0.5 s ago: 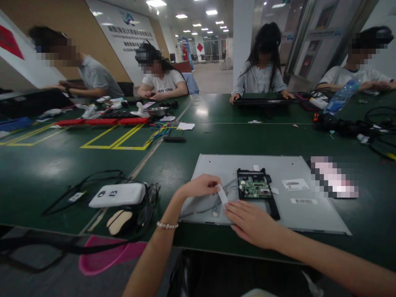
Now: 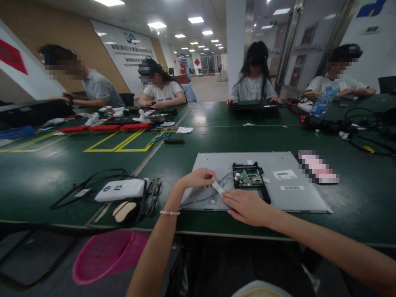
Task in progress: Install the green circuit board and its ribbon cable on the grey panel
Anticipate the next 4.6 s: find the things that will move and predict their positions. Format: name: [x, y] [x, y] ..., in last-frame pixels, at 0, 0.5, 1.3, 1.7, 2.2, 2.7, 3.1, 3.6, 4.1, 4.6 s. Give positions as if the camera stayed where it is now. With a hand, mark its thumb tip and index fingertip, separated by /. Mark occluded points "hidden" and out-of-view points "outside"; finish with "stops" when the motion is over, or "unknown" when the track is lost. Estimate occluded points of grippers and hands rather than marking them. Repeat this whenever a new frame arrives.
long white tape strip: [218, 187] [219, 187] [224, 191] [220, 184] [221, 187] [210, 181] stops
grey ribbon cable: [207, 196] [207, 196] [207, 196] [207, 196] [213, 191] [193, 201] stops
small white tape piece: [250, 162] [250, 162] [250, 162] [250, 162] [250, 162] [250, 162] [250, 162] [249, 162] [247, 162] [249, 154]
left hand: [215, 183]/[212, 185] [212, 181]/[215, 179] [221, 188]/[216, 184] [223, 178]/[217, 181] [229, 198]/[228, 185] [213, 176]/[217, 174] [208, 182]/[212, 180] [252, 164]/[251, 159] [243, 163]/[242, 159] [243, 164]/[242, 162]
right hand: [229, 212]/[222, 202] [229, 210]/[223, 201] [234, 204]/[228, 202] [259, 162]/[254, 158] [256, 165]/[252, 162] [256, 165]/[252, 160] [256, 165]/[251, 161] [256, 165]/[251, 160] [250, 166]/[247, 163] [251, 155]/[248, 155]

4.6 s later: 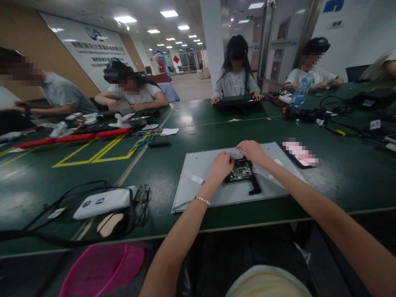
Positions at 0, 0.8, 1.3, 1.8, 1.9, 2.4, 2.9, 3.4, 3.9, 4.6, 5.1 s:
small white tape piece: [237, 149] [237, 152] [237, 152] [237, 152] [237, 152] [237, 152] [237, 152] [237, 152] [237, 152] [235, 152] [228, 157]
small white tape piece: [256, 171] [256, 171] [257, 171] [257, 170] [257, 170] [262, 167] [268, 163] [268, 163] [268, 163] [268, 163] hidden
left hand: [232, 160]/[231, 159] [232, 160]/[230, 158] [233, 160]/[231, 159] [233, 160]/[231, 159] [232, 160]/[231, 159] [233, 160]/[231, 160] [224, 157]/[223, 158] [225, 160]/[226, 160] stops
right hand: [239, 150]/[236, 150] [258, 161]/[254, 160] [258, 173]/[256, 171] [259, 173]/[255, 169] [258, 174]/[256, 171] [263, 168]/[262, 169] [261, 158]/[259, 154] [256, 161]/[257, 150] [251, 153]/[250, 143] [236, 152]/[236, 154] [231, 159]/[232, 161]

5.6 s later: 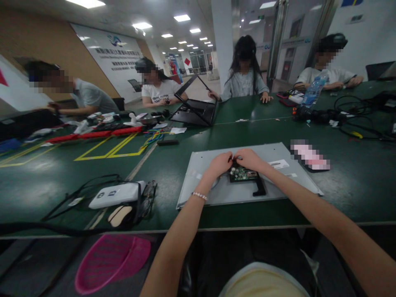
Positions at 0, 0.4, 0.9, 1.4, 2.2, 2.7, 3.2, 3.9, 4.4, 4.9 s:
smartphone with pink screen: [310, 156] [310, 156] [310, 156] [310, 156] [310, 156] [310, 156] [310, 156] [306, 155] [314, 154] [326, 154]
right hand: [237, 160]/[234, 161] [236, 159]/[232, 159] [236, 158]/[232, 159] [236, 158]/[233, 160] [236, 158]/[232, 159] [235, 159]/[233, 162] [234, 158]/[232, 160] [292, 154]/[300, 136] [305, 156]/[320, 137] [305, 151]/[314, 137]

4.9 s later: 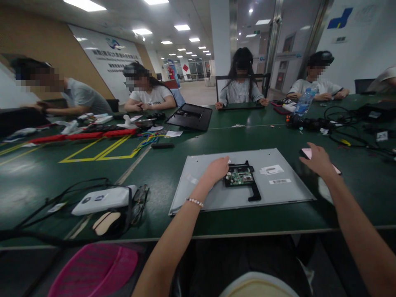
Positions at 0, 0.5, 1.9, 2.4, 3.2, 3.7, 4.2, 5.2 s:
long white tape strip: [193, 181] [193, 181] [193, 181] [193, 181] [193, 182] [197, 199] [201, 187] [205, 190]
small white tape piece: [263, 169] [265, 167] [256, 176] [257, 177] [255, 178] stops
left hand: [227, 164]/[228, 163] [228, 163]/[227, 163] [254, 182]/[257, 183] [254, 183]/[256, 184] [201, 180]/[200, 175] [193, 186]/[196, 189] [214, 197]/[215, 196] [207, 195]/[206, 184]
right hand: [300, 157]/[307, 144] [267, 170]/[263, 167] [256, 178]/[255, 177] [257, 179]/[255, 178] [257, 173]/[255, 174] stops

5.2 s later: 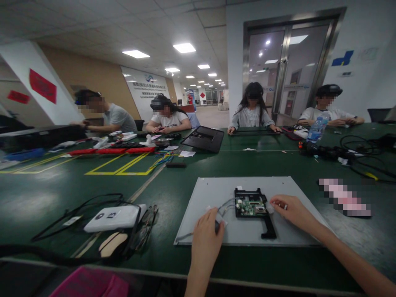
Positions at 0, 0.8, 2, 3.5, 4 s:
long white tape strip: [218, 217] [221, 215] [213, 206] [206, 198] [205, 200]
grey ribbon cable: [222, 210] [224, 208] [228, 205] [220, 216] [220, 216]
small white tape piece: [270, 207] [270, 207] [274, 206] [284, 199] hidden
left hand: [220, 223]/[219, 210] [224, 223]/[219, 207] [226, 217]/[230, 212] [215, 211]/[214, 198] [206, 212]/[211, 197]
right hand: [274, 205]/[270, 206] [275, 205]/[270, 205] [276, 211]/[270, 203] [287, 196]/[282, 193] [248, 187]/[245, 184]

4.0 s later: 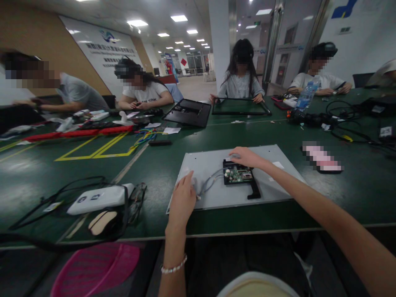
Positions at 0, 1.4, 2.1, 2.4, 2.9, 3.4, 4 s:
small white tape piece: [228, 158] [262, 153] [263, 152] [256, 150] [240, 159] stops
left hand: [191, 186]/[194, 172] [226, 164]/[230, 152] [234, 178]/[233, 154] [233, 181]/[233, 156] [233, 180]/[234, 157] [233, 180]/[234, 157] [251, 179]/[256, 167]
right hand: [232, 160]/[229, 156] [264, 151]/[262, 151] [265, 153]/[266, 157] [257, 151]/[255, 152] [244, 161]/[243, 163] [244, 160]/[242, 161] [273, 165]/[271, 162]

